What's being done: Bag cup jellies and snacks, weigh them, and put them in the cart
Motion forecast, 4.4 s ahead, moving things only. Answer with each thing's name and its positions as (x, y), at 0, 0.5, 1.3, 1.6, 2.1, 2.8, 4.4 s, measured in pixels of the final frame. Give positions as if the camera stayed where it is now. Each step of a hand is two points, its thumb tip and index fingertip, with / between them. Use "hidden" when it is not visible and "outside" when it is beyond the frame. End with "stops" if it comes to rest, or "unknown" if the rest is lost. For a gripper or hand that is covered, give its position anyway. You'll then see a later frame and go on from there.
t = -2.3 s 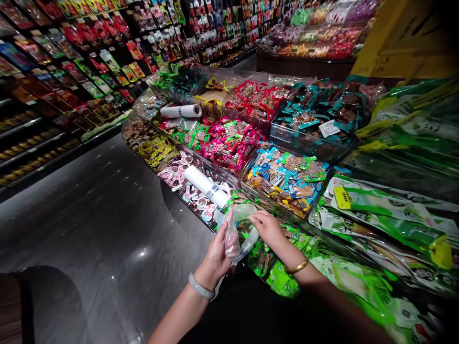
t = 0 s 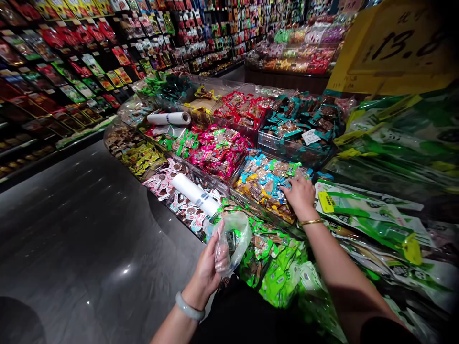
small green-edged snack packet: (280, 170) (280, 170) (273, 174) (275, 175) (236, 237) hidden hidden
right hand: (283, 186)/(288, 182) (281, 181)/(287, 182) (275, 182)/(278, 171) (275, 180)/(278, 177) (236, 244)/(231, 240) (294, 181)/(302, 169) unknown

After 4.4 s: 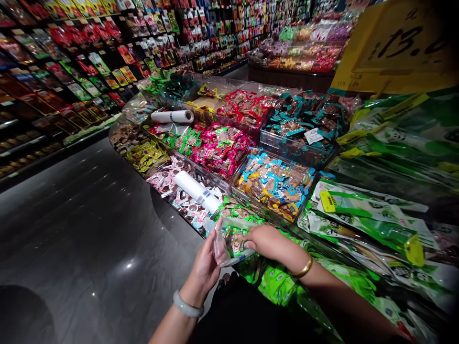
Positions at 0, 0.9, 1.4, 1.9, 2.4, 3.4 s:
small clear plastic snack bag: (233, 242) outside outside hidden hidden hidden
left hand: (218, 228)/(222, 218) outside/(221, 304) unknown

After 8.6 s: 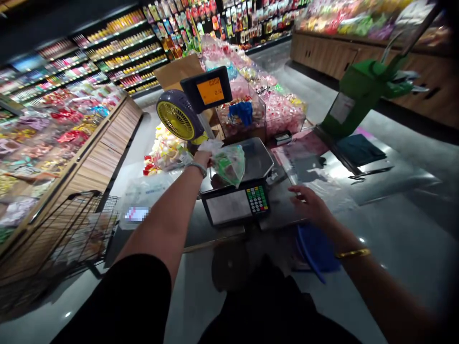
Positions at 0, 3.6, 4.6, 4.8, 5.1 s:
small clear plastic snack bag: (228, 163) (222, 160) (192, 260) (190, 267) (187, 282)
small white price label: hidden (286, 217) (243, 221) (242, 225) (234, 233)
left hand: (213, 147)/(213, 150) (206, 141)/(210, 142) (157, 236)/(163, 249) (148, 247)/(157, 266) (142, 271)/(152, 278)
right hand: (290, 197)/(287, 189) (283, 217)/(286, 224) (236, 226)/(244, 227) (234, 230)/(243, 229) (224, 243)/(229, 235)

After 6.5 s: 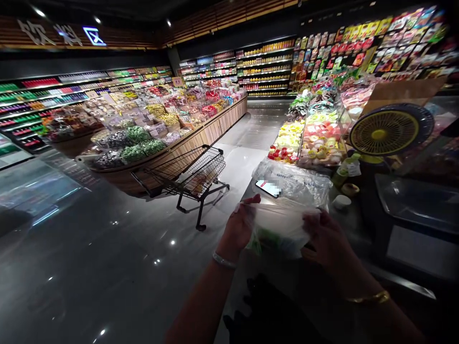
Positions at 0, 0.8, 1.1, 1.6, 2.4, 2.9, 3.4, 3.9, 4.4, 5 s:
small clear plastic snack bag: (278, 227) (265, 189) (264, 185) (260, 184) (257, 187) (266, 195) (262, 196) (265, 199) (256, 186) (202, 149)
left hand: (244, 204)/(250, 202) (271, 188)/(273, 184) (265, 178)/(268, 182) (267, 186)/(267, 184) (267, 176)/(264, 185) (262, 186)/(267, 186) (257, 186)/(261, 185) (259, 198)/(260, 189) (244, 179)/(246, 179) (194, 145)/(196, 144)
right hand: (305, 215)/(309, 216) (268, 182)/(269, 184) (273, 179)/(274, 182) (262, 177)/(261, 180) (266, 186)/(265, 189) (264, 183)/(259, 183) (268, 188)/(266, 190) (271, 193)/(270, 197) (274, 188)/(272, 189) (228, 183)/(226, 184)

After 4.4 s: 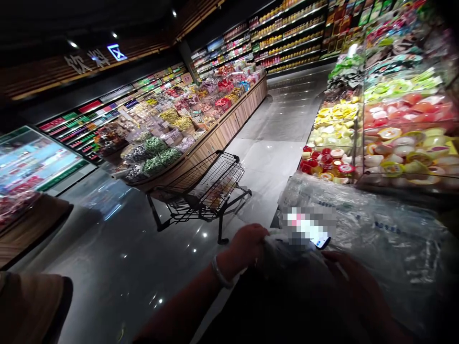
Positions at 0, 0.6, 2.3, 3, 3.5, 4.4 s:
small clear plastic snack bag: (290, 265) (208, 171) (218, 161) hidden hidden hidden
large clear plastic bag with blue print: (366, 239) (366, 239) (366, 239) (360, 267) (346, 258) (329, 194)
smartphone with lit screen: (309, 230) (309, 230) (309, 230) (309, 230) (304, 218) (297, 205)
left hand: (266, 243)/(271, 242) (197, 167)/(201, 164) (217, 162)/(217, 161) (283, 172)/(290, 176) (316, 175)/(315, 182) (293, 108)/(295, 114)
right hand: (327, 261)/(320, 254) (245, 220)/(242, 221) (232, 169)/(230, 167) (305, 183)/(305, 186) (297, 196)/(309, 198) (310, 173)/(308, 175)

